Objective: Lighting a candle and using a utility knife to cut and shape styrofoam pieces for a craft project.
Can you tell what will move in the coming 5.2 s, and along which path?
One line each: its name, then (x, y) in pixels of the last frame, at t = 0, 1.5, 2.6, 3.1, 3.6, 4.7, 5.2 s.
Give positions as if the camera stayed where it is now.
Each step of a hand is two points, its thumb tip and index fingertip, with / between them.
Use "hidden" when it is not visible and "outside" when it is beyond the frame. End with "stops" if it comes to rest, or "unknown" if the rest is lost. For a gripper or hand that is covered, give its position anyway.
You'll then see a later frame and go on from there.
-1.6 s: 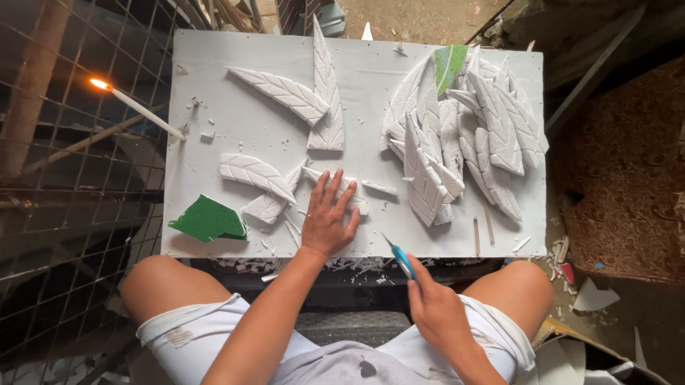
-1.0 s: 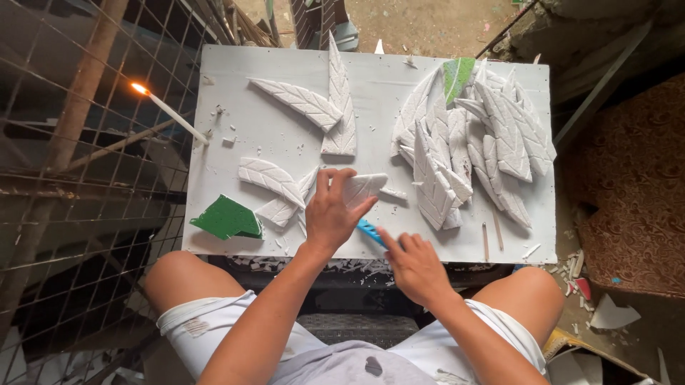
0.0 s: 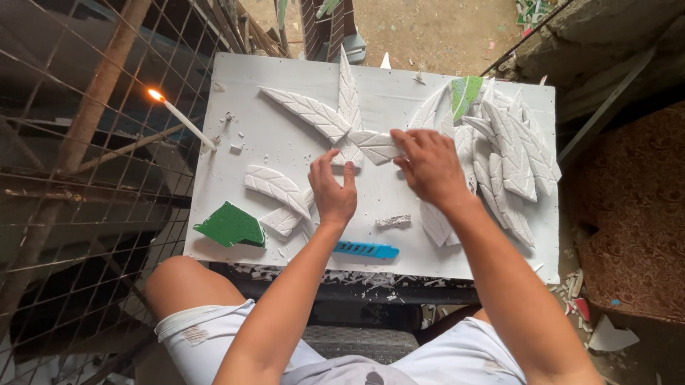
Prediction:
blue utility knife: (364, 250) (364, 250) (364, 250) (364, 250) (364, 250) (390, 254) (389, 237)
short white styrofoam leaf: (381, 145) (371, 138) (374, 124) (379, 128) (380, 172) (374, 187) (376, 187)
left hand: (349, 163)/(337, 151) (357, 163)/(344, 137) (359, 164)/(341, 137) (362, 172)/(354, 146) (354, 172)/(357, 166) (364, 199)/(375, 187) (363, 197)/(376, 185)
right hand: (396, 160)/(393, 133) (382, 155)/(363, 119) (374, 147)/(359, 126) (380, 155)/(363, 136) (387, 199)/(365, 182) (382, 263)/(389, 246) (387, 242)/(384, 228)

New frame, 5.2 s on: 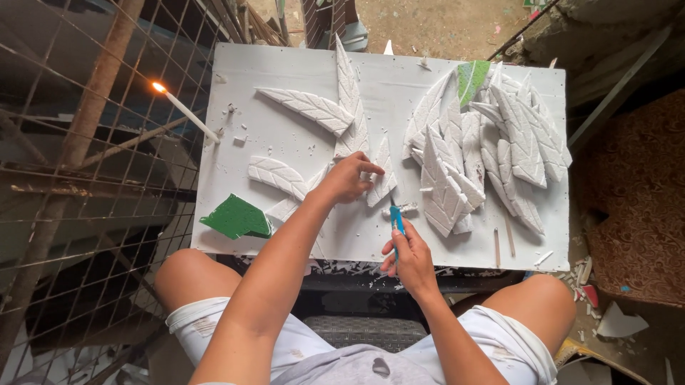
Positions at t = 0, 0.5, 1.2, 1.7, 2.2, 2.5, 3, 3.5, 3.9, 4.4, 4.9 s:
blue utility knife: (397, 226) (376, 224) (374, 216) (372, 205) (386, 249) (398, 253) (411, 238) (421, 231) stops
short white styrofoam leaf: (382, 175) (382, 174) (383, 174) (385, 171) (384, 174) (382, 177) (382, 177) (380, 170) (389, 122) (376, 119) (377, 120)
left hand: (370, 187)/(382, 174) (368, 187)/(381, 174) (369, 186)/(382, 174) (370, 185)/(381, 175) (368, 183)/(384, 175) (364, 174)/(375, 170) (356, 224)/(353, 217) (350, 149)/(345, 126) stops
right hand: (395, 231)/(391, 217) (380, 243)/(381, 214) (380, 240)/(380, 211) (378, 232)/(378, 202) (392, 278)/(391, 243) (404, 271)/(403, 245) (414, 250)/(411, 230) (399, 193)/(370, 176) (389, 143)/(373, 120) (372, 141)/(363, 118) (368, 139)/(364, 119)

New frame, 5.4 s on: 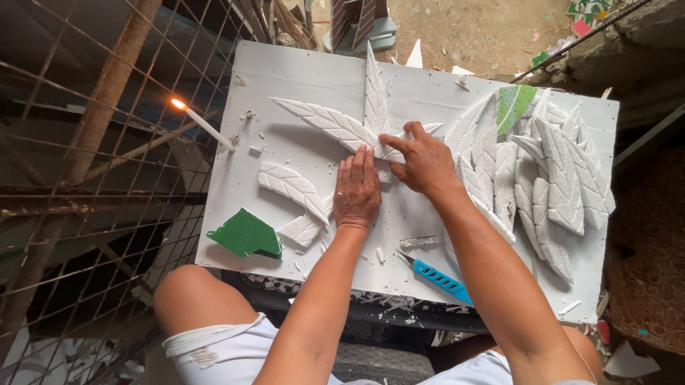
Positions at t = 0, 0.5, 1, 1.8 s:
right hand: (394, 162)/(383, 138) (395, 161)/(383, 138) (396, 161)/(389, 137) (398, 202)/(396, 180)

